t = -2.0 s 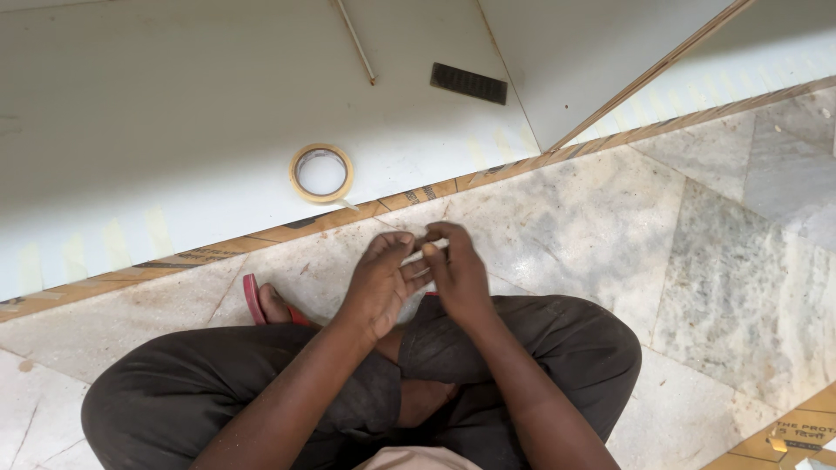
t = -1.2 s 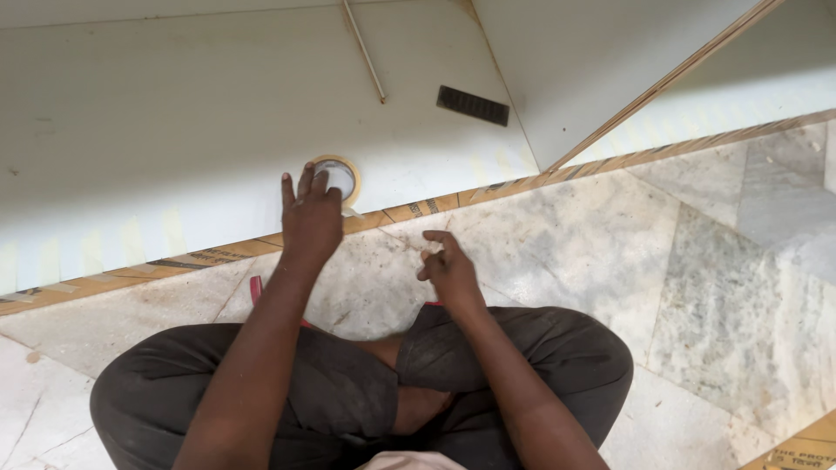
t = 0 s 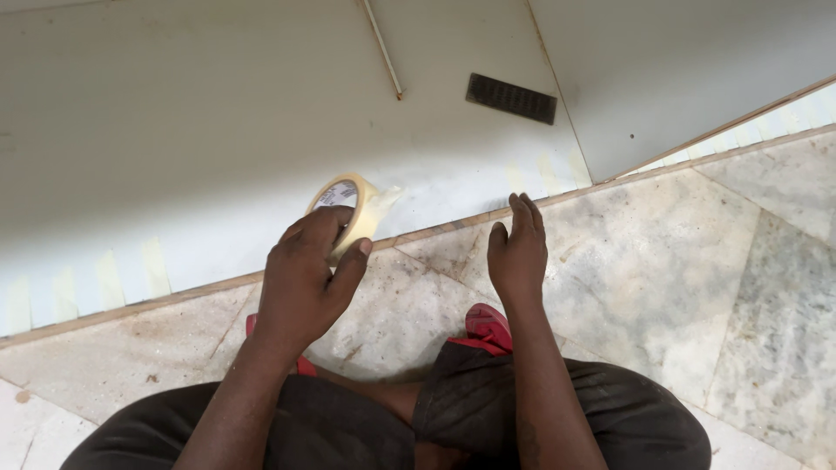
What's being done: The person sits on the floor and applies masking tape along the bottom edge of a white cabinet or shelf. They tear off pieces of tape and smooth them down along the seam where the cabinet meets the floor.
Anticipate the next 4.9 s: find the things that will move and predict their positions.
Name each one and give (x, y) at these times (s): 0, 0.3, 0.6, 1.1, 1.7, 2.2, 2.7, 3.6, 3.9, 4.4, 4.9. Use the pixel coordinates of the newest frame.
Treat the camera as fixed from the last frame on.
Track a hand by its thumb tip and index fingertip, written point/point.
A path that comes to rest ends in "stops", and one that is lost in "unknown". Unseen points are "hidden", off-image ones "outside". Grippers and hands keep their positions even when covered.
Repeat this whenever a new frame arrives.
roll of cream masking tape: (344, 215) (367, 210) (383, 215) (394, 222) (392, 226) (391, 229) (389, 222) (384, 208) (385, 215) (386, 201) (381, 197)
small scrap of masking tape: hidden hidden hidden hidden hidden hidden (456, 217) (422, 229) (433, 230) (417, 235) (411, 230)
left hand: (367, 240)/(352, 223) (391, 237)/(377, 217) (402, 247)/(390, 223) (409, 255)/(402, 225) (412, 242)/(411, 231) (416, 240)/(407, 239) (407, 231)/(405, 225) (399, 219)/(384, 165) (398, 208)/(361, 148) (414, 225)/(409, 219) (408, 220)/(406, 219)
right hand: (502, 227)/(516, 197) (424, 246)/(421, 223) (434, 228)/(441, 196) (429, 230)/(432, 221) (423, 236)/(424, 229) (430, 230)/(426, 228) (470, 207)/(466, 206) (436, 227)/(436, 202) (450, 216)/(445, 204) (431, 229)/(438, 196) (432, 227)/(431, 224)

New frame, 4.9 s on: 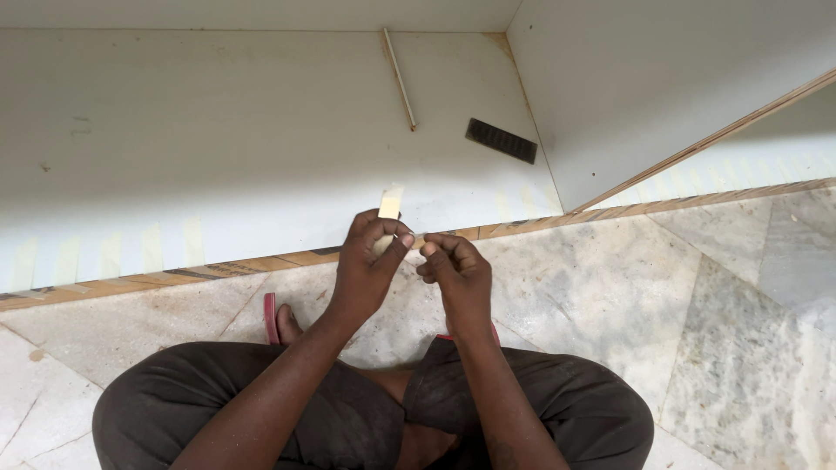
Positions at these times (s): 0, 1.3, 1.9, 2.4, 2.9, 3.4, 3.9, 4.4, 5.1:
roll of cream masking tape: (387, 218) (395, 233) (401, 234) (405, 241) (403, 244) (408, 245) (422, 250) (422, 257) (432, 174)
small scrap of masking tape: (418, 242) (420, 253) (418, 252) (418, 276) (420, 275) (420, 275) (420, 275) hidden hidden
left hand: (410, 239)/(407, 239) (418, 254)/(416, 252) (411, 250)/(409, 259) (415, 260)/(402, 225) (416, 258)/(404, 221) (420, 260)/(406, 223) (427, 257)/(420, 220) (429, 272)/(426, 228) (455, 206)/(452, 205)
right hand: (430, 248)/(429, 246) (425, 252)/(423, 247) (422, 251)/(425, 248) (422, 285)/(426, 276) (450, 260)/(469, 245) (452, 250)/(473, 232) (488, 228)/(475, 222) (447, 250)/(449, 245) (457, 231)/(456, 229)

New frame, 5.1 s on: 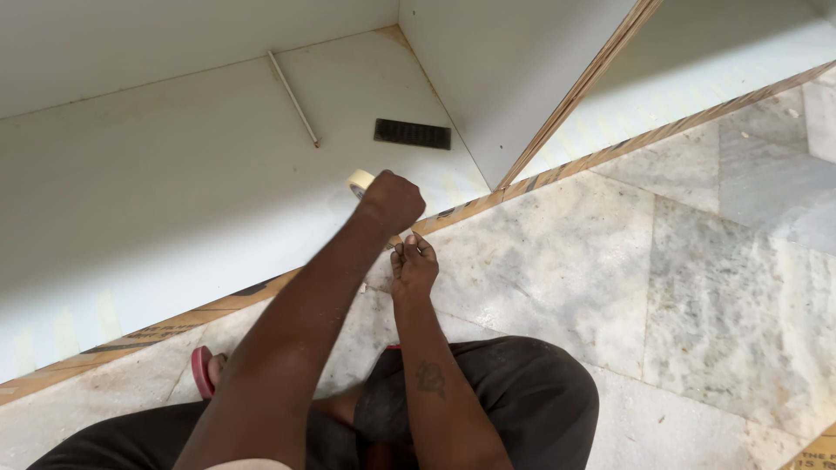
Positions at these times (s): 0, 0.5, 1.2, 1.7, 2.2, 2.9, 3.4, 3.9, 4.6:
roll of cream masking tape: (366, 187) (376, 186) (378, 180) (380, 183) (376, 182) (376, 179) (371, 149) (349, 160) (355, 162)
left hand: (394, 214)/(392, 215) (405, 219)/(401, 216) (405, 216)/(400, 211) (403, 219)/(399, 216) (402, 218)/(399, 215) (398, 216)/(397, 211) (381, 188)/(376, 191) (381, 187)/(383, 177) (389, 195)/(386, 192)
right hand: (410, 236)/(411, 234) (407, 234)/(409, 233) (401, 234)/(404, 231) (405, 233)/(404, 232) (405, 233)/(399, 231) (365, 240)/(390, 233) (375, 259)/(408, 240) (364, 245)/(394, 217) (353, 237)/(387, 206)

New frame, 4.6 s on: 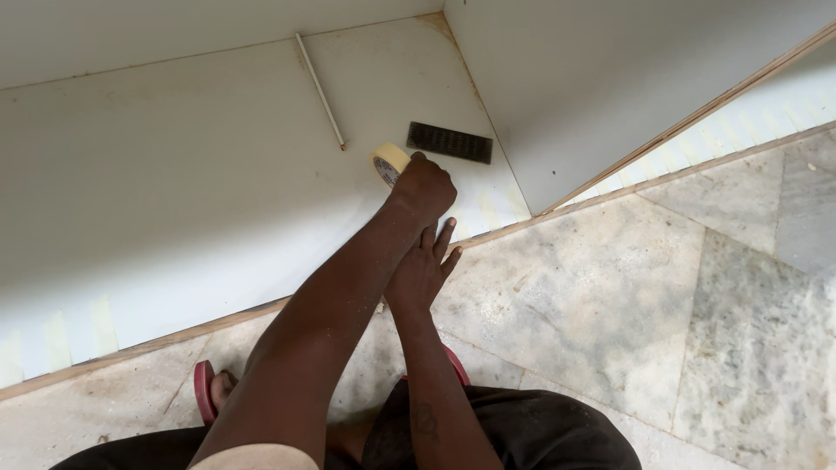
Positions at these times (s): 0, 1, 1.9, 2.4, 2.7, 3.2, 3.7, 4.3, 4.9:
roll of cream masking tape: (392, 164) (371, 185) (259, 318) (296, 340) (340, 369) (389, 381) (383, 380) (348, 222) (371, 214)
left hand: (425, 204)/(422, 200) (418, 221)/(416, 217) (255, 301)/(256, 279) (293, 347)/(304, 292) (345, 384)/(353, 315) (395, 412)/(406, 348) (387, 411)/(399, 341) (375, 261)/(374, 264) (391, 259)/(388, 256)
right hand: (382, 246)/(422, 215) (396, 243)/(418, 215) (389, 249)/(410, 218) (417, 304)/(423, 278) (410, 347)/(418, 304) (410, 365)/(416, 333) (412, 359)/(412, 347) (404, 290)/(410, 279) (397, 275)/(401, 271)

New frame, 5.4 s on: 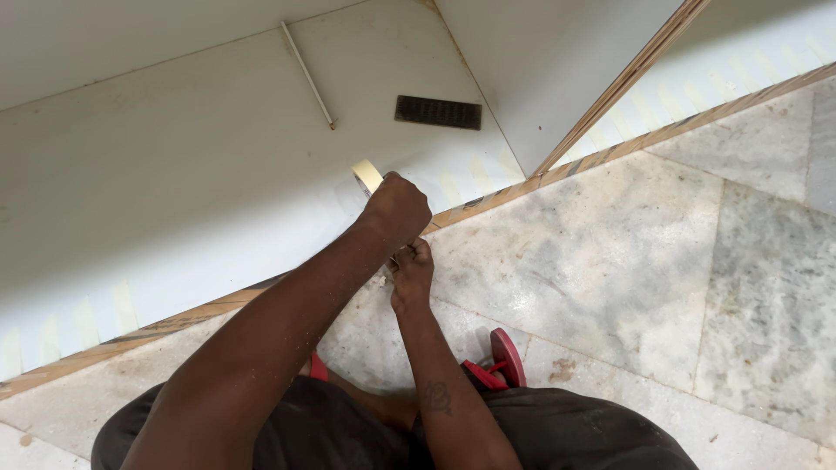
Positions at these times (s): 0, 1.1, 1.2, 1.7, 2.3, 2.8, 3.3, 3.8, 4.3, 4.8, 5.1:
roll of cream masking tape: (368, 179) (363, 174) (363, 173) (360, 163) (350, 163) (345, 171) (345, 170) (321, 177) (238, 241) (279, 249) (262, 250)
left hand: (393, 229)/(389, 223) (390, 225)/(388, 219) (390, 218)/(388, 215) (385, 204)/(379, 210) (385, 197)/(386, 186) (390, 200)/(386, 193) (391, 200)/(390, 195) (371, 212)/(367, 209) (238, 218)/(235, 199) (289, 254)/(287, 220) (269, 248)/(258, 205)
right hand: (397, 248)/(401, 239) (346, 256)/(363, 246) (340, 252)/(354, 247) (381, 278)/(392, 253) (390, 278)/(397, 233) (370, 263)/(380, 224) (361, 256)/(384, 216) (377, 254)/(382, 214) (408, 257)/(393, 197) (412, 232)/(390, 191) (445, 260)/(443, 217)

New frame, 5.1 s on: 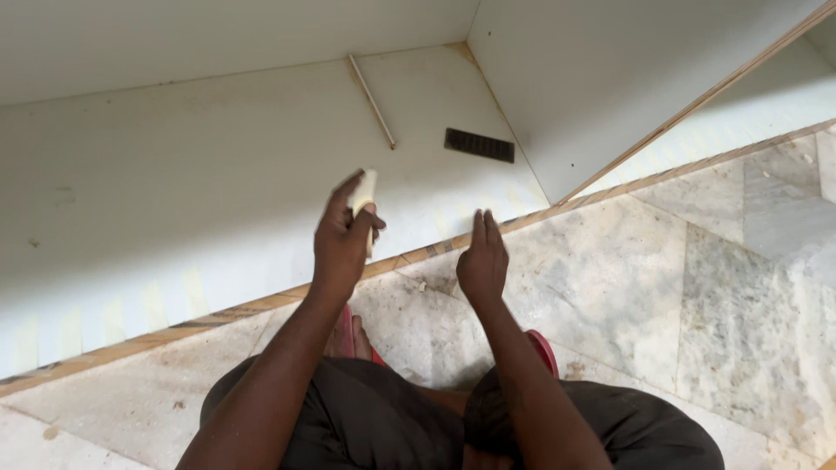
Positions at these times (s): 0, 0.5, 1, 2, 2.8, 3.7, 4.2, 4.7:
roll of cream masking tape: (363, 209) (332, 211) (358, 210) (367, 211) (403, 238) (397, 237) (404, 229) (401, 226)
left hand: (374, 206)/(363, 172) (339, 201)/(321, 169) (368, 210)/(359, 175) (372, 218)/(347, 165) (409, 263)/(402, 196) (405, 254)/(398, 194) (414, 247)/(402, 187) (411, 243)/(401, 186)
right hand: (478, 250)/(482, 212) (372, 312)/(371, 282) (372, 295)/(370, 276) (445, 264)/(428, 241) (457, 270)/(467, 267) (494, 290)/(497, 252) (574, 309)/(579, 261) (616, 323)/(617, 283)

